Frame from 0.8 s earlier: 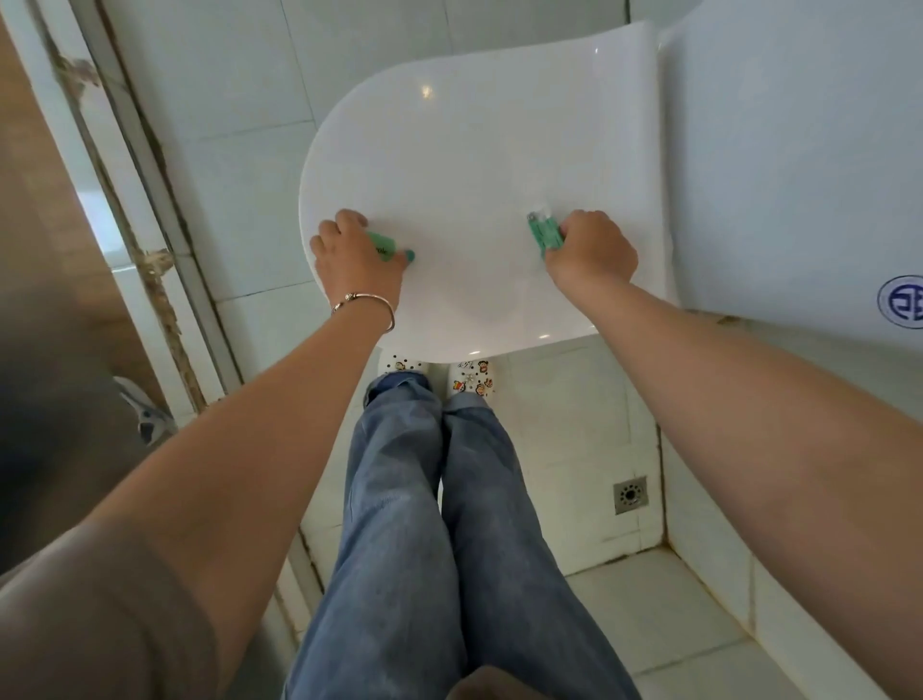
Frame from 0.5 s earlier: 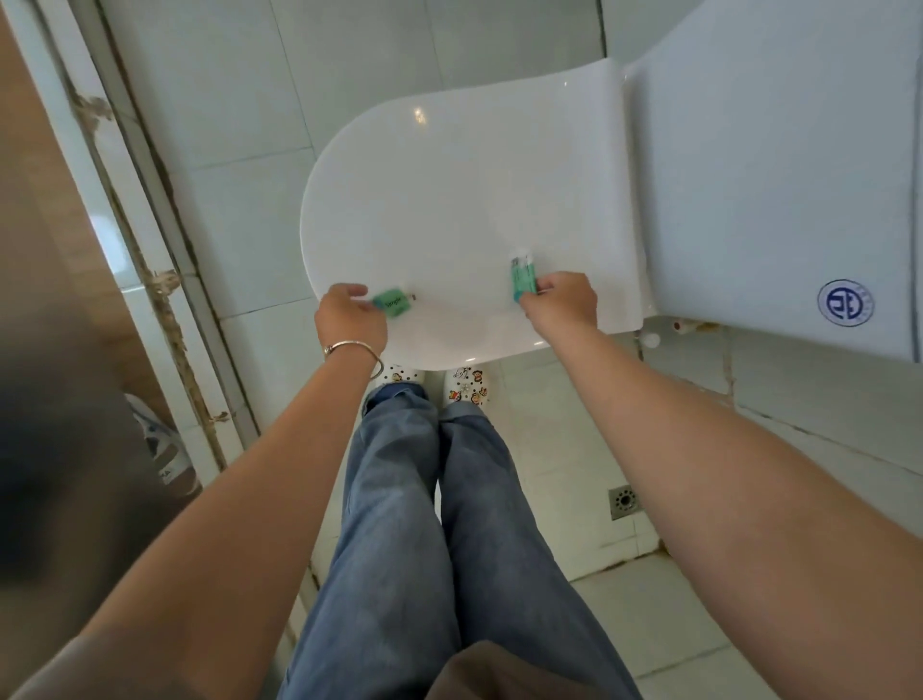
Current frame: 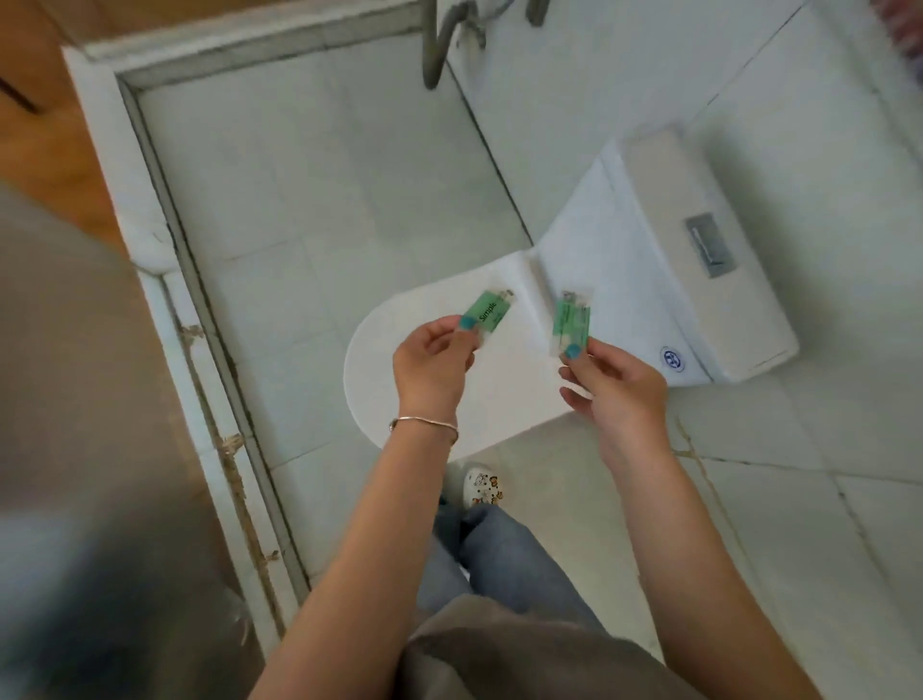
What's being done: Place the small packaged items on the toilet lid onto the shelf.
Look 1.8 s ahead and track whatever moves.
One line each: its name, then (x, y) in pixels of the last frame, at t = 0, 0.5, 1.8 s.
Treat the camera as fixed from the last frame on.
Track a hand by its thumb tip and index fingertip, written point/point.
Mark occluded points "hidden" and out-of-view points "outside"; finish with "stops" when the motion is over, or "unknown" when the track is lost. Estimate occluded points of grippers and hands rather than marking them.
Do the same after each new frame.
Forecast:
green sachet with black lettering: (487, 310) outside outside
green and clear sachet: (571, 323) outside outside
left hand: (474, 336)/(470, 324) outside outside
right hand: (569, 352)/(574, 341) outside outside

